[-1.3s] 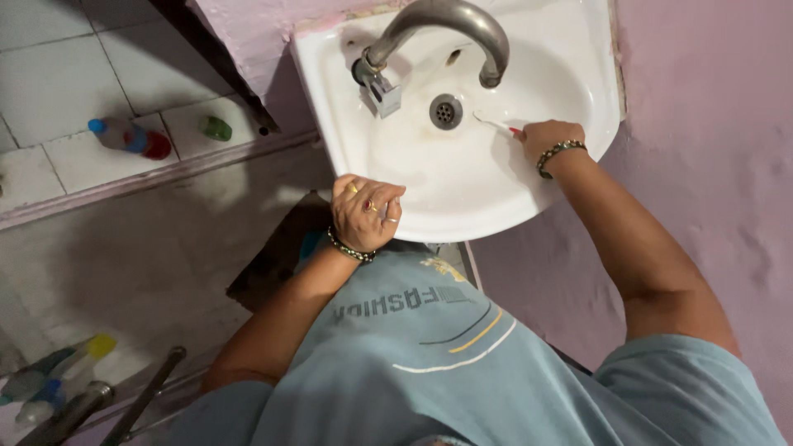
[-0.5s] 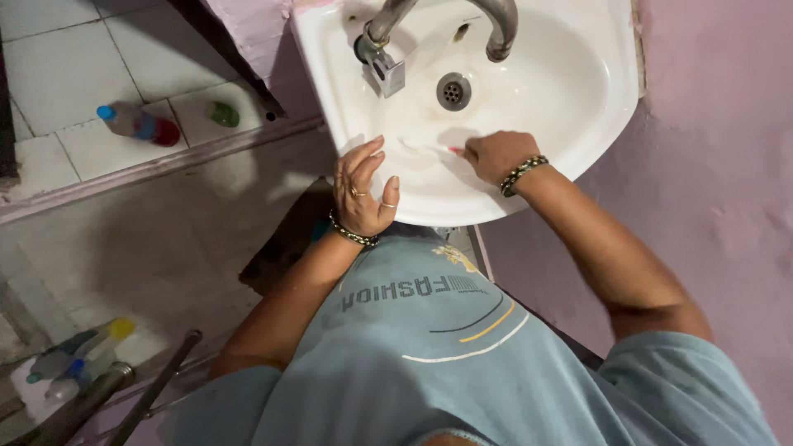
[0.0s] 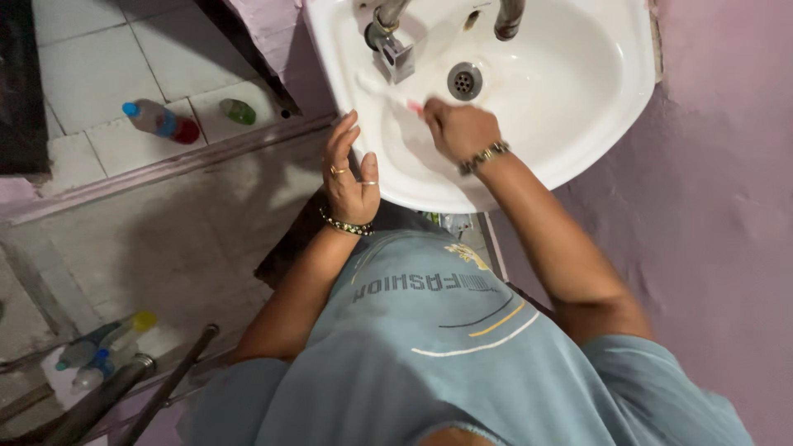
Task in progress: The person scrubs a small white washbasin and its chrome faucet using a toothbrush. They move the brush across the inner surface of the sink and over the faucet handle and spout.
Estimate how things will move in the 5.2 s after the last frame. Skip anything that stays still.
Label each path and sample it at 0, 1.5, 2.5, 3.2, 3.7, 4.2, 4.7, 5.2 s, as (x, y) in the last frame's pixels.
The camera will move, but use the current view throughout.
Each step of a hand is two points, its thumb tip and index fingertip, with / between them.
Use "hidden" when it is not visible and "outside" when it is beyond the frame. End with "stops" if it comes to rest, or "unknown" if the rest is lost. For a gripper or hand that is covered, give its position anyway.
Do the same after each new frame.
red and white toothbrush: (406, 103) (563, 181) (410, 164) (478, 172) (411, 96) (397, 94) (396, 115) (419, 144)
left hand: (370, 152)/(353, 129) (387, 150)/(392, 132) (380, 149)/(385, 128) (385, 149)/(389, 132) (389, 148)/(376, 126) (392, 147)/(379, 123) stops
right hand: (424, 104)/(432, 107) (574, 190)/(574, 197) (416, 176)/(428, 186) (483, 181)/(475, 168) (423, 115)/(421, 104) (415, 110)/(419, 105) (411, 124)/(417, 119) (431, 152)/(434, 145)

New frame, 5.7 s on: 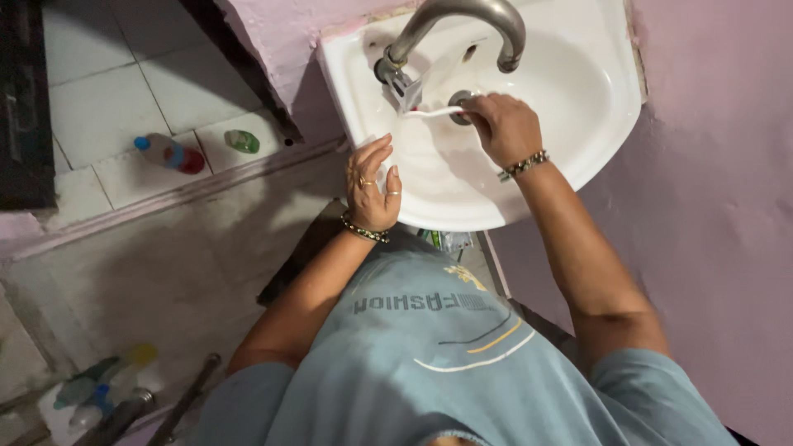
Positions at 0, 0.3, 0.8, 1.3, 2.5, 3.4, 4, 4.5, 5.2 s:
red and white toothbrush: (449, 110) (478, 85) (474, 99) (443, 98) (458, 91) (495, 89) (441, 106) (453, 80) (437, 84)
right hand: (468, 110)/(469, 108) (499, 75)/(497, 77) (488, 97)/(495, 89) (458, 97)/(467, 91) (476, 96)/(489, 93) (503, 104)/(505, 114) (452, 116)/(460, 118) (461, 96)/(461, 98) (453, 114)/(450, 107)

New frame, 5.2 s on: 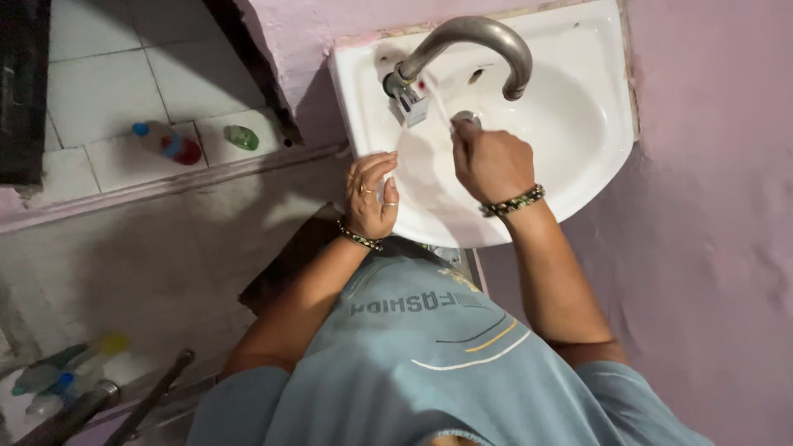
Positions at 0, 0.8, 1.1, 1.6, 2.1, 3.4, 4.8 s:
red and white toothbrush: (442, 110) (397, 116) (386, 85) (369, 89) (355, 78) (346, 65) (327, 99)
left hand: (390, 179)/(392, 163) (383, 134)/(389, 137) (377, 91)/(366, 96) (354, 93)/(343, 101) (343, 101)/(344, 99) (335, 70)/(321, 65) (316, 100)/(308, 103)
right hand: (456, 140)/(453, 132) (434, 231)/(440, 197) (457, 220)/(462, 205) (457, 217)/(455, 215) (459, 220)/(459, 219) (470, 215)/(469, 213) (475, 213)/(472, 213)

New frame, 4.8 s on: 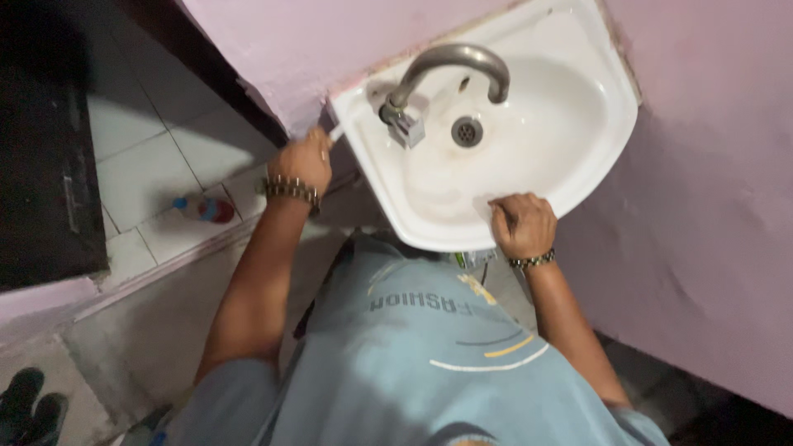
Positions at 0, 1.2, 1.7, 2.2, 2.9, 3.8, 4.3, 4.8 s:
red and white toothbrush: (336, 134) (356, 177) (342, 167) (385, 236) (388, 236) (415, 212) (436, 226) (533, 225)
left hand: (326, 138)/(320, 142) (337, 177)/(336, 173) (339, 189)/(328, 181) (368, 237)/(373, 234) (376, 242)/(376, 239) (413, 221)/(415, 223) (407, 180)/(409, 163) (423, 193)/(427, 185)
right hand: (496, 206)/(494, 206) (497, 210)/(495, 207) (496, 211)/(494, 209) (489, 206)/(488, 205) (475, 199)/(474, 192) (421, 250)/(424, 237) (461, 253)/(455, 239) (547, 248)/(546, 234)

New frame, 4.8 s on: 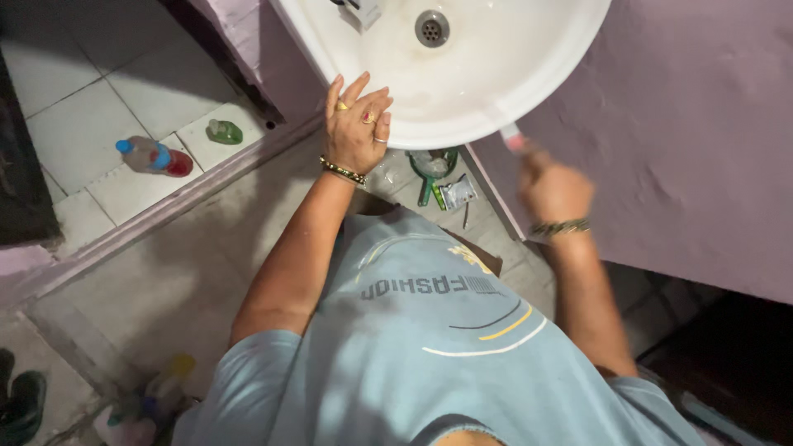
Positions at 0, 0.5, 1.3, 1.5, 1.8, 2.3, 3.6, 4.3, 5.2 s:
red and white toothbrush: (511, 135) (559, 134) (504, 153) (476, 163) (497, 151) (600, 71) outside (458, 75) (477, 57)
left hand: (386, 112)/(390, 103) (380, 115)/(384, 111) (378, 109)/(382, 107) (378, 109)/(382, 106) (398, 108)/(395, 96) (440, 121)/(426, 108) (446, 120)/(434, 113) (450, 115)/(447, 61) (474, 68)/(477, 57)
right hand: (527, 159)/(525, 144) (572, 152)/(567, 144) (517, 173)/(521, 177) (487, 183)/(492, 186) (514, 175)/(516, 178) (606, 94)/(604, 106) outside (481, 90)/(493, 92) (373, 203)/(356, 135)

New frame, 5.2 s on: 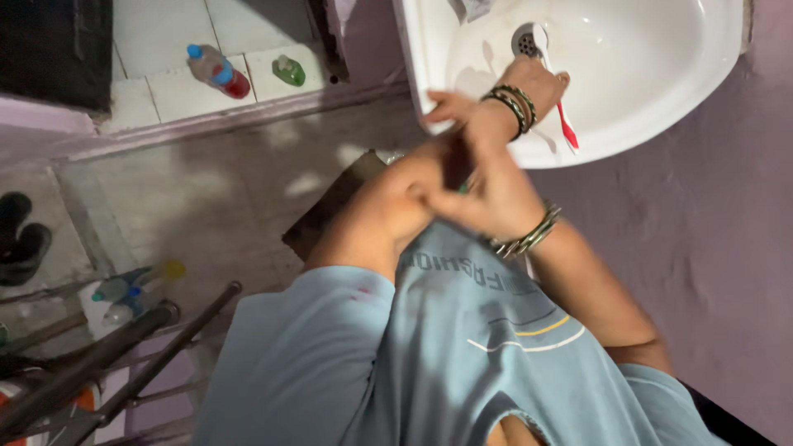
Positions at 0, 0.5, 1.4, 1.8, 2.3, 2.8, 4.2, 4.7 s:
red and white toothbrush: (554, 89) (543, 81) outside outside outside outside outside outside
left hand: (547, 98)/(553, 89) (537, 100)/(550, 87) (492, 125)/(483, 99) (492, 121)/(482, 107) (486, 123)/(475, 113) (489, 118)/(475, 111) stops
right hand: (420, 186)/(435, 113) (521, 128)/(545, 90) (564, 4)/(558, 6) (582, 14)/(571, 13) (603, 15)/(591, 15) outside outside outside

